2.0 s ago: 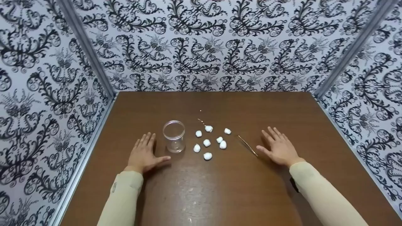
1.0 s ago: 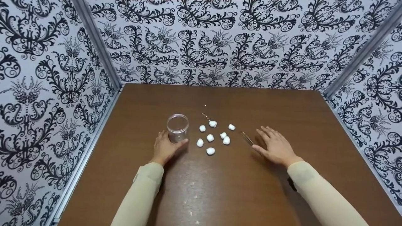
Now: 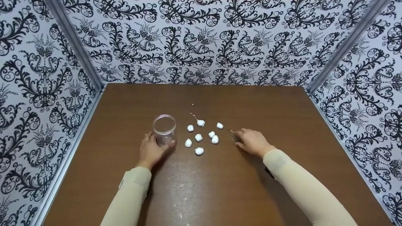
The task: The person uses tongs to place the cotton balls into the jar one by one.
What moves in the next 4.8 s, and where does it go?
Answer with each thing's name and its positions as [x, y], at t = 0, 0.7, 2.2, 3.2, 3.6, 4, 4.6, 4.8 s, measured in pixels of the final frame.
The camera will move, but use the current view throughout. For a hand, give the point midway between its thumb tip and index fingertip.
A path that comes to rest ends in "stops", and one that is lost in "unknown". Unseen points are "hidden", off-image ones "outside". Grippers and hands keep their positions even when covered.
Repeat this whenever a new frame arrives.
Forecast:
metal tweezers: [234, 135] [233, 135] [231, 127] [227, 128] [227, 127] [228, 127] [226, 125] [221, 123]
right hand: [236, 141] [239, 142] [237, 133] [235, 133] [235, 132] [237, 130] [236, 128] [230, 126]

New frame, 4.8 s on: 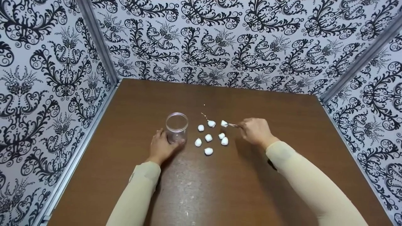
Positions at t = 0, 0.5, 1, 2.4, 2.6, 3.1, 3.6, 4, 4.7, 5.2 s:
metal tweezers: [234, 125] [216, 115] [196, 117] [238, 135] [241, 137] [239, 141] [235, 142] [235, 143] [235, 141] [241, 138]
white cotton ball: [224, 124] [205, 115] [183, 117] [184, 135] stops
right hand: [242, 129] [225, 119] [204, 120] [246, 139] [249, 143] [245, 146] [240, 147] [240, 148] [242, 145] [248, 142]

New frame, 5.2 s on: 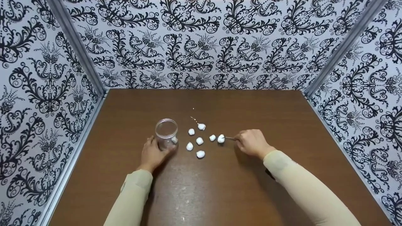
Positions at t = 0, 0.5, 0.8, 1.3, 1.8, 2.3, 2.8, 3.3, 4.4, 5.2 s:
metal tweezers: [231, 138] [226, 131] [213, 123] [186, 121] [181, 126] [186, 125] [224, 132] [223, 136] [223, 135] [208, 120]
white cotton ball: [221, 139] [215, 131] [203, 124] [176, 122] [170, 128] [174, 141] stops
white cotton ball: [212, 137] [212, 137] [212, 137] [212, 137] [212, 137] [212, 137] [212, 137] [212, 137] [214, 135] [199, 119]
right hand: [238, 142] [233, 134] [221, 126] [196, 124] [190, 129] [197, 129] [230, 135] [231, 141] [230, 139] [216, 123]

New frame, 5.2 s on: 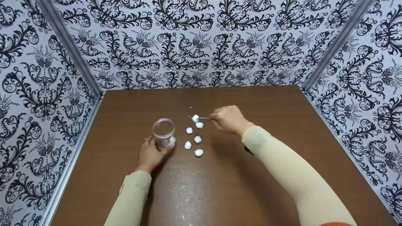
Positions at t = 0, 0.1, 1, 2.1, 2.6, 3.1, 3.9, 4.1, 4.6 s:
metal tweezers: [205, 118] [200, 118] [180, 126] [219, 128] [221, 128] [215, 125] [208, 124] stops
white cotton ball: [195, 118] [190, 118] [167, 142] stops
right hand: [213, 121] [208, 120] [190, 128] [227, 131] [228, 131] [222, 128] [215, 128] stops

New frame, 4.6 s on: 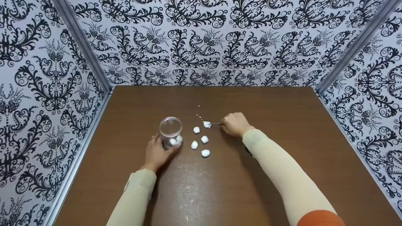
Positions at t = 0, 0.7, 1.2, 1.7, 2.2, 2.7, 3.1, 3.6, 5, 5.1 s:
metal tweezers: [216, 124] [215, 123] [215, 125] [216, 123] [223, 122] [210, 119] [192, 118] [184, 125] [212, 126] [209, 127]
white cotton ball: [207, 124] [207, 124] [207, 125] [207, 124] [213, 123] [200, 120] [181, 120] [174, 126] hidden hidden
right hand: [225, 127] [224, 127] [223, 129] [225, 127] [230, 126] [218, 122] [201, 122] [195, 127] [220, 129] [218, 130]

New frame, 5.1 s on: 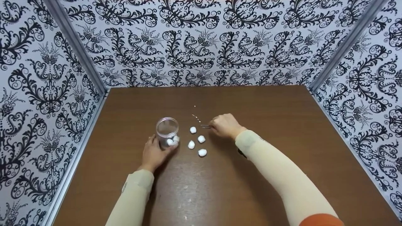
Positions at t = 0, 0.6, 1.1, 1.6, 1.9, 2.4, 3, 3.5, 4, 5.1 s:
metal tweezers: [205, 126] [202, 128] [202, 128] [209, 126] [212, 125] [204, 122] [185, 120] [184, 123] [199, 123] [211, 137]
white cotton ball: [193, 130] [193, 130] [193, 130] [199, 128] [203, 127] [194, 124] [175, 122] [173, 127] hidden hidden
right hand: [214, 129] [211, 132] [211, 132] [217, 129] [221, 128] [213, 124] [194, 122] [193, 126] [208, 125] [220, 140]

